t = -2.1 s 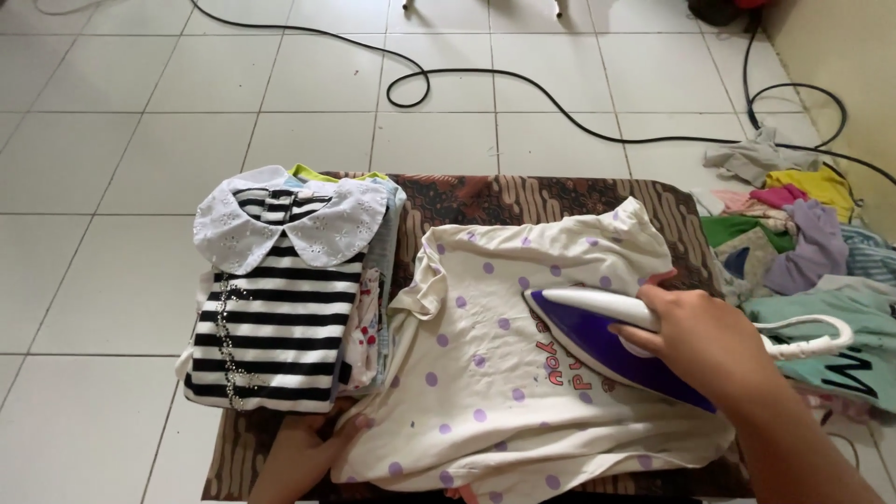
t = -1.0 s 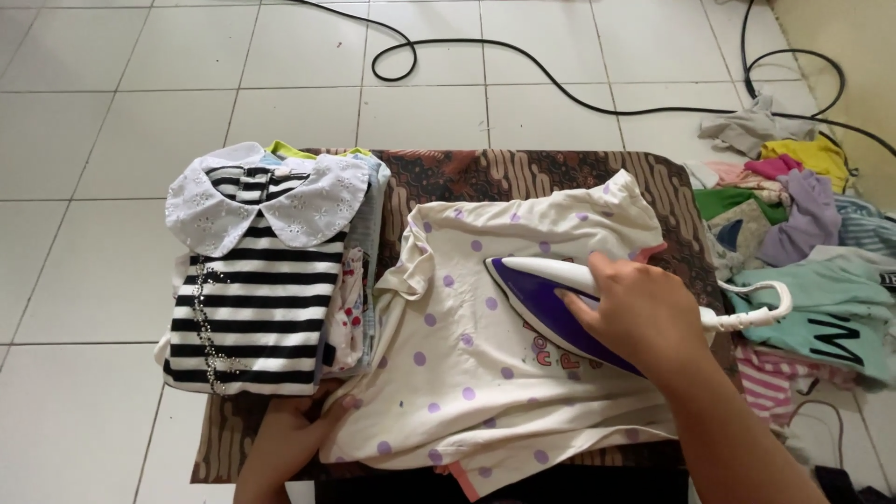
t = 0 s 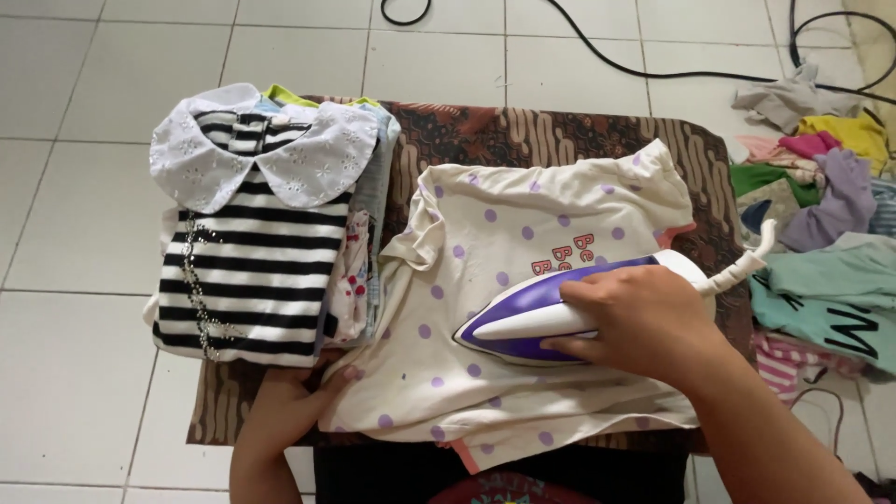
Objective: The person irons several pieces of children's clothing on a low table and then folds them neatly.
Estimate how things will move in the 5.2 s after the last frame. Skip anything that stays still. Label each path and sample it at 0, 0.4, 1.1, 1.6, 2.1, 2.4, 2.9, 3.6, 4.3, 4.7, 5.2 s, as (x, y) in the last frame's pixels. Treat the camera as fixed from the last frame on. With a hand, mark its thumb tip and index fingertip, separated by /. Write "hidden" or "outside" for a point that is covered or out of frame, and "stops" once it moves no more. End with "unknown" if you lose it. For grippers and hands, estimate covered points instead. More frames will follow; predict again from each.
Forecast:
purple and white iron: (577, 311) (569, 290) (544, 293) (571, 282) (826, 109) (807, 101) (758, 114) (749, 118) stops
cream shirt with purple polka dots: (515, 308) (523, 307) (535, 307) (526, 314) (535, 304) (538, 302) (535, 302) (545, 308) (533, 313) (551, 309) (573, 260)
left hand: (358, 368)/(351, 347) (358, 369)/(353, 346) (357, 369)/(352, 351) (356, 368)/(354, 352) (354, 368)/(352, 348) (354, 367)/(351, 350) (356, 366)/(354, 348) (428, 377)/(388, 322) (428, 359)/(419, 309) (423, 321)/(434, 299) (480, 276)/(461, 234)
right hand: (555, 345)/(591, 316) (534, 285)/(580, 277) (504, 304)/(532, 271) (557, 288)/(580, 253) (859, 120)/(850, 163) (839, 123)/(816, 147) (772, 155)/(749, 158) (656, 326)/(679, 291) (635, 360)/(637, 330) (680, 296)/(662, 288) (700, 275)/(734, 235)

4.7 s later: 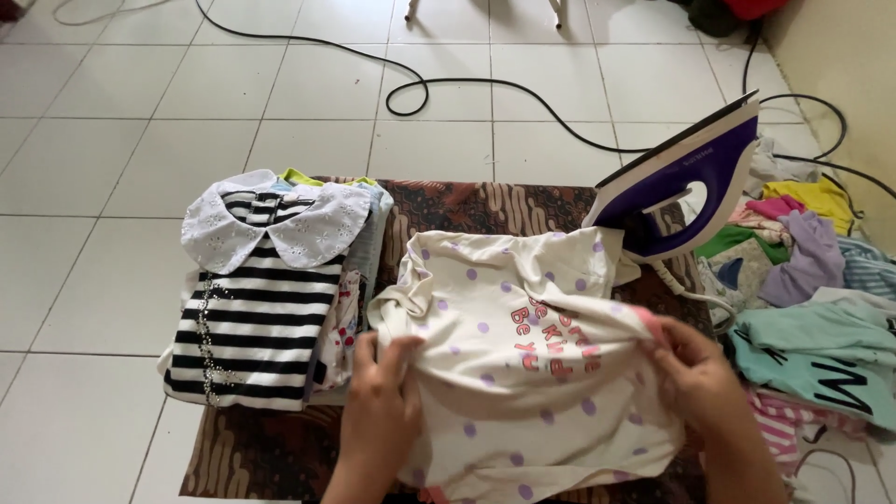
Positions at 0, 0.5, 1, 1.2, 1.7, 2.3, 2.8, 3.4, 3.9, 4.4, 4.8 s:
cream shirt with purple polka dots: (525, 357) (540, 311) (534, 315) (534, 313) (531, 309) (528, 305) (536, 331) (540, 325) (522, 348) (518, 350) (460, 374)
left hand: (407, 369)/(418, 348) (457, 326)/(439, 289) (518, 450)/(503, 441) (521, 440)/(512, 439) (538, 466)/(541, 429) (451, 362)/(464, 347) (486, 370)/(504, 326) (463, 329)/(463, 326) (499, 373)/(487, 312) (488, 329)/(493, 310) (385, 387)/(367, 345)
right hand: (644, 343)/(628, 337) (658, 323)/(686, 287) (622, 400)/(628, 412) (586, 427)/(592, 463) (586, 455)/(566, 428) (658, 377)/(652, 356) (660, 401)/(637, 363) (651, 376)/(631, 358) (640, 386)/(626, 358) (643, 390)/(628, 362) (644, 388)/(648, 379)

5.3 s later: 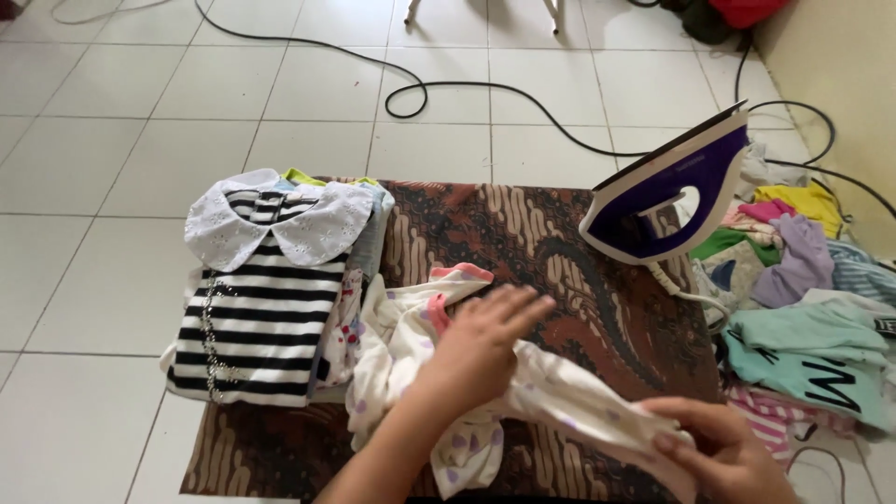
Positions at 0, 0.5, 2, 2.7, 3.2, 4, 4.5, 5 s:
cream shirt with purple polka dots: (455, 385) (466, 386) (493, 349) (488, 320) (497, 329) (491, 338) stops
left hand: (496, 351)/(549, 306) (474, 354)/(475, 351) (468, 293)/(465, 297) (434, 233)/(438, 232) (498, 371)/(512, 316) (522, 330)/(505, 280) (532, 360)/(499, 278) (487, 361)/(482, 318)
right hand: (655, 441)/(634, 409) (686, 411)/(679, 411) (676, 376)/(692, 349) (707, 371)/(710, 366) (672, 390)/(681, 347) (629, 383)/(643, 335) (618, 382)/(647, 336) (640, 372)/(657, 332)

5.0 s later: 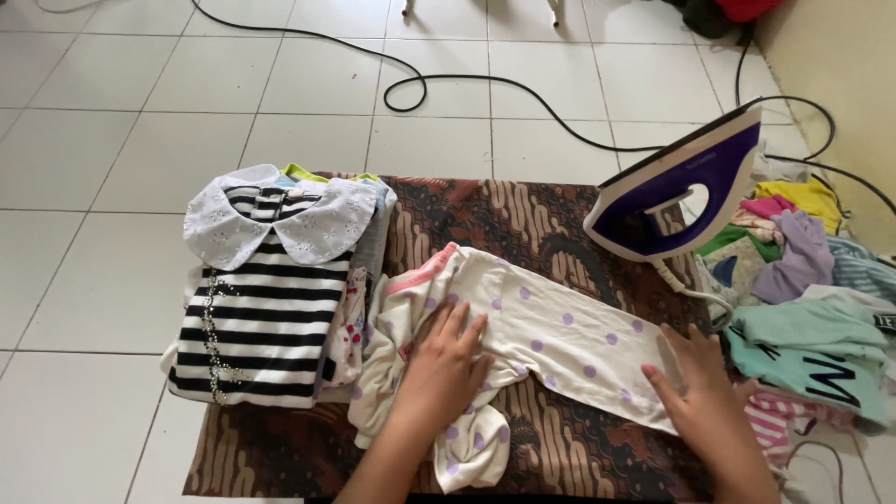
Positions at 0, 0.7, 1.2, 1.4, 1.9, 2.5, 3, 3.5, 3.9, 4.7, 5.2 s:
purple and white iron: (680, 189) (676, 191) (681, 216) (664, 306) (614, 337) (606, 337) (609, 347) (604, 355) (618, 361) (647, 346) (601, 340)
right hand: (646, 366)/(662, 325) (683, 235)/(688, 217) (705, 222)/(716, 213) (678, 307)/(676, 267) (597, 315)/(616, 301) (592, 323)/(604, 299) (592, 333)/(599, 307) (589, 338)/(607, 320) (600, 332)/(623, 310) (640, 329)/(655, 310) (593, 325)/(608, 298)

